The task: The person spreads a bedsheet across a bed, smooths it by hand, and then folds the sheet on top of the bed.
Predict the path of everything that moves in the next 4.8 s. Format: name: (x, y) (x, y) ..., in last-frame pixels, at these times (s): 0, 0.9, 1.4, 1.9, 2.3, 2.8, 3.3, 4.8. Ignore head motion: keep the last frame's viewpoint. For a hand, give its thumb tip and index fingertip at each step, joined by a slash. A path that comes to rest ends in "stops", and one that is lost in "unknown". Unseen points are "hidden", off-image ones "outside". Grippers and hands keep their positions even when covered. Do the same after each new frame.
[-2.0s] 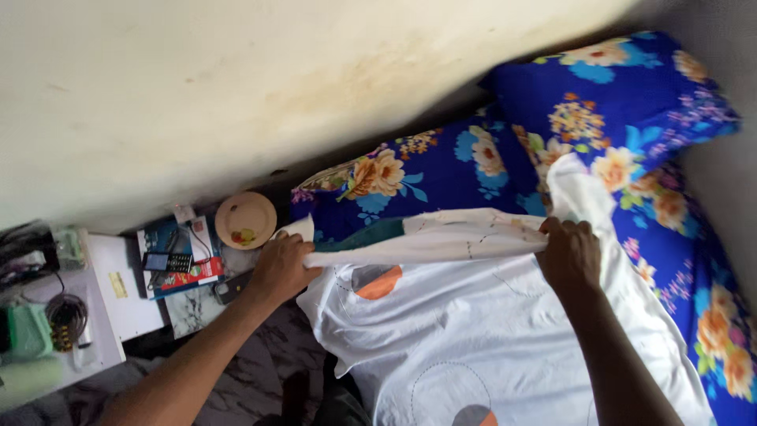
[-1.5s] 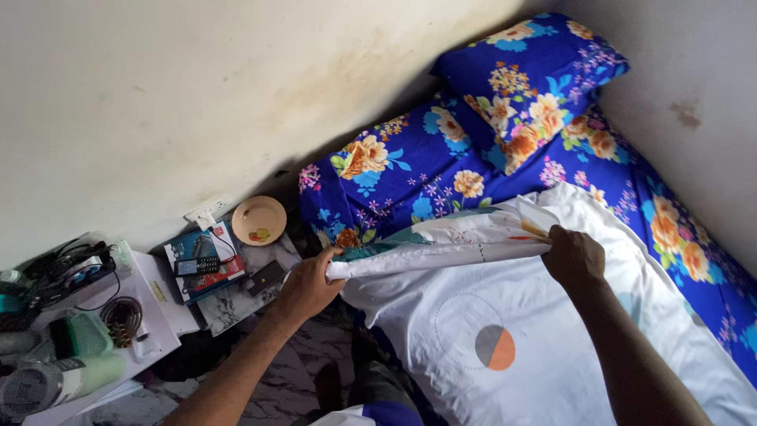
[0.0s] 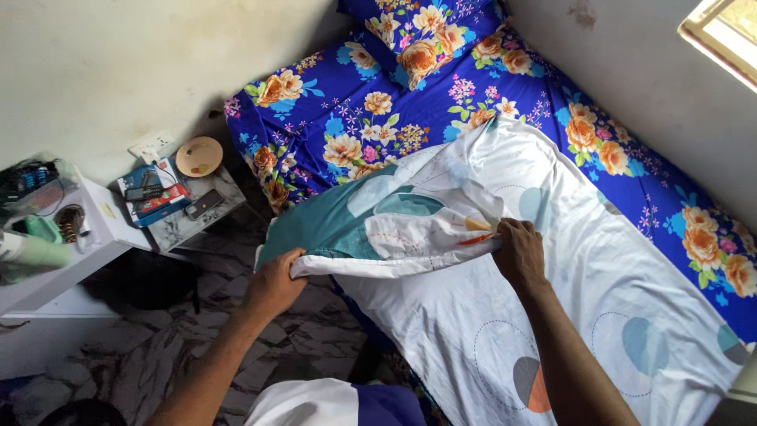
white and teal bedsheet with circle pattern: (485, 266) (578, 344) (614, 374) (638, 381) (638, 360) (646, 360) (678, 364) (621, 328)
left hand: (308, 278)/(303, 251) (392, 401)/(391, 370) outside/(447, 405) outside outside/(519, 415) outside outside outside
right hand: (495, 239)/(498, 232) (594, 340)/(609, 327) (672, 389)/(669, 378) (755, 401)/(752, 398) outside outside outside outside/(747, 153)

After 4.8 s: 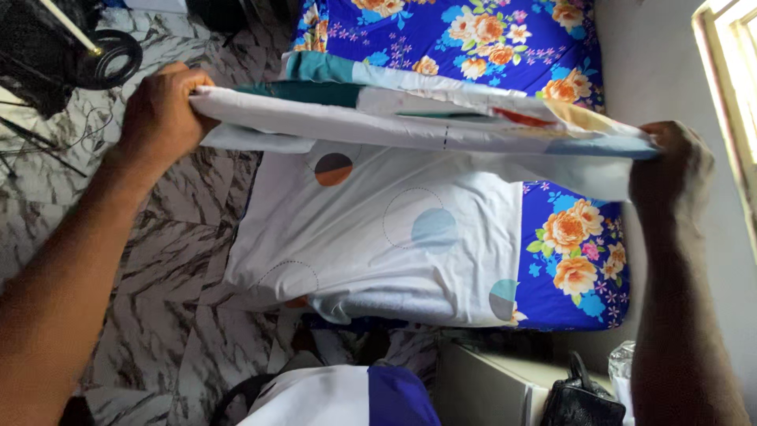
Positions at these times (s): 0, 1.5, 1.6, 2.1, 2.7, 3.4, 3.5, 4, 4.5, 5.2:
white and teal bedsheet with circle pattern: (396, 172) (382, 206) (379, 205) (373, 200) (373, 208) (355, 257) stops
left hand: (219, 110)/(213, 95) (233, 294)/(244, 285) (228, 294)/(236, 286) (242, 260)/(245, 248) (258, 294)/(249, 289) (277, 258)/(273, 246) (285, 241)/(283, 230) (219, 214)/(247, 205) (107, 187)/(177, 177) (67, 116)/(130, 125)
right hand: (654, 147)/(642, 145) (485, 307)/(480, 306) (482, 304)/(477, 300) (471, 269)/(469, 269) (452, 302)/(462, 302) (432, 251)/(436, 243) (426, 238)/(429, 231) (423, 230)/(415, 222) (404, 284)/(390, 263) (334, 302)/(331, 281)

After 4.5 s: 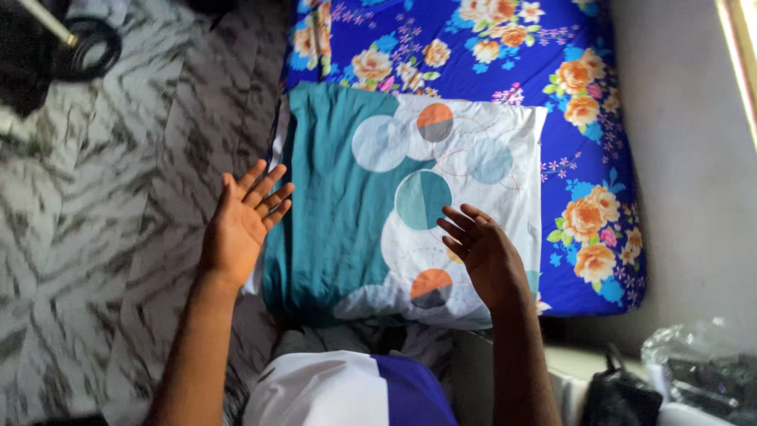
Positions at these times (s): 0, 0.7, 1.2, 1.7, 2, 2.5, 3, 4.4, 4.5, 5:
left hand: (226, 179)/(267, 165) (178, 125)/(225, 124) (159, 131)/(208, 132) (157, 107)/(200, 109) (105, 76)/(149, 81) outside/(28, 19) outside outside outside outside
right hand: (484, 219)/(463, 206) (431, 244)/(420, 229) (440, 224)/(429, 211) (396, 204)/(386, 194) (316, 169)/(309, 161) (217, 83)/(212, 78) (214, 35)/(208, 32) outside outside outside

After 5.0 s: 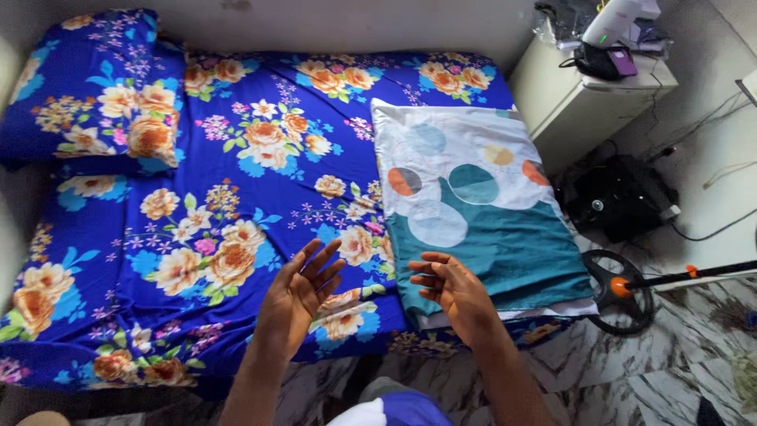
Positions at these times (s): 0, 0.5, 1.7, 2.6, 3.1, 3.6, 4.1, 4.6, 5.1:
white and teal bedsheet with circle pattern: (475, 207) (475, 207) (475, 207) (475, 207) (474, 205) (472, 211) (459, 209) (433, 205) (395, 212)
left hand: (295, 255)/(317, 243) (360, 210)/(376, 207) (356, 160)/(366, 160) (378, 175)/(398, 165) (386, 182)/(404, 172) (399, 159)/(406, 160) (374, 156)/(382, 160) (309, 169)/(314, 171) (262, 167)/(280, 166)
right hand: (440, 264)/(425, 258) (469, 247)/(457, 241) (407, 254)/(406, 249) (395, 249)/(419, 241) (427, 235)/(429, 234) (412, 236)/(429, 238) (401, 247)/(412, 245) (331, 260)/(342, 255) (291, 278)/(315, 269)

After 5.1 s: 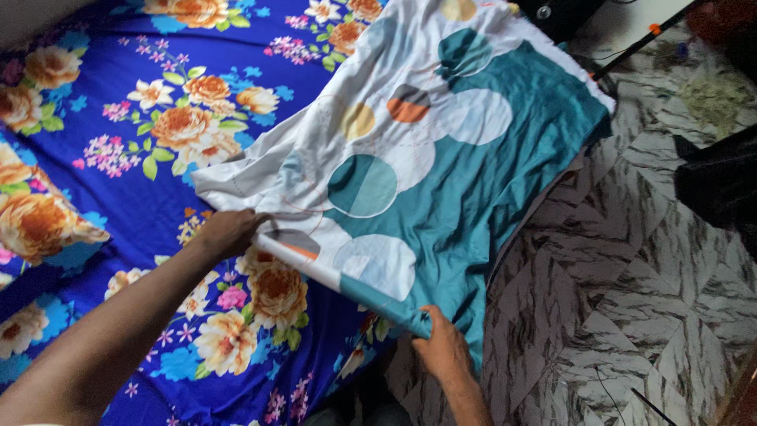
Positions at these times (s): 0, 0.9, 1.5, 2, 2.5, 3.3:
white and teal bedsheet with circle pattern: (414, 172) (397, 162) (376, 163) (385, 174) (385, 174) (379, 180)
left hand: (251, 241)/(269, 222) (225, 191)/(187, 169) (128, 204)/(112, 197) (243, 232)/(222, 206) (311, 287)/(298, 268) (305, 272)/(305, 275)
right hand: (415, 345)/(423, 312) (313, 266)/(318, 251) (304, 265)/(307, 253) (355, 273)/(358, 263) (381, 325)/(384, 313) (342, 323)/(351, 305)

